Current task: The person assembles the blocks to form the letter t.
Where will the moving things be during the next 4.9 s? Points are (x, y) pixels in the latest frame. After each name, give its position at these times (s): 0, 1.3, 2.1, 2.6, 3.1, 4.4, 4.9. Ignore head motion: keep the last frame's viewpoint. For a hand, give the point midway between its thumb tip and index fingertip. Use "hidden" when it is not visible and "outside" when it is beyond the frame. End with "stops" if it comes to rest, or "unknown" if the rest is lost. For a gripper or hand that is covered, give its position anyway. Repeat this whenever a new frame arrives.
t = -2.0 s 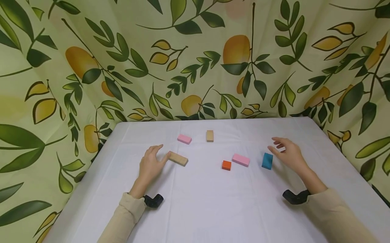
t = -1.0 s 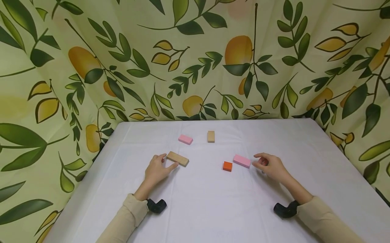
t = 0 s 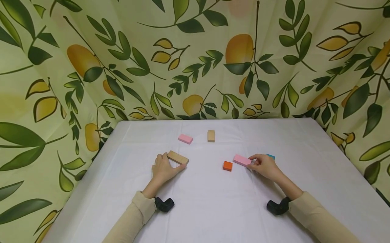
long wooden block: (178, 158) (178, 158) (184, 157) (191, 159) (196, 161) (206, 164) (207, 165)
left hand: (176, 161) (177, 160) (184, 160) (192, 161) (196, 163) (207, 165) (208, 167)

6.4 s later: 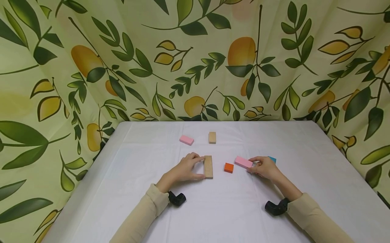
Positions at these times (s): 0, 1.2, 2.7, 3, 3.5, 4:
pink block: (244, 163) (244, 162) (235, 157) (234, 158) (230, 157) (228, 156)
left hand: (207, 169) (209, 178) unknown
right hand: (251, 167) (252, 165) (243, 159) (241, 159) (237, 158) (235, 157)

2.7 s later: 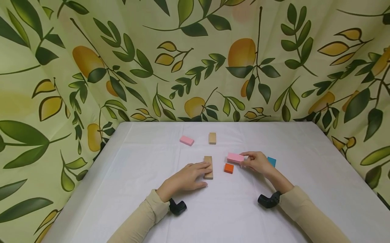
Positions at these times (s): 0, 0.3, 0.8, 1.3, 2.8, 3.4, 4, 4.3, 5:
pink block: (235, 158) (234, 158) (230, 157) (228, 156) (219, 153) (217, 153) stops
right hand: (243, 160) (241, 160) (237, 158) (235, 157) (224, 154) stops

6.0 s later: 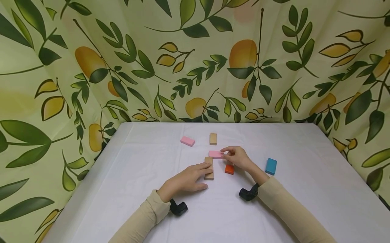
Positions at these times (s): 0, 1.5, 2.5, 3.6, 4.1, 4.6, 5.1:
left hand: (212, 180) (200, 169) (192, 156) (184, 146) (185, 141) stops
right hand: (224, 155) (215, 169) stops

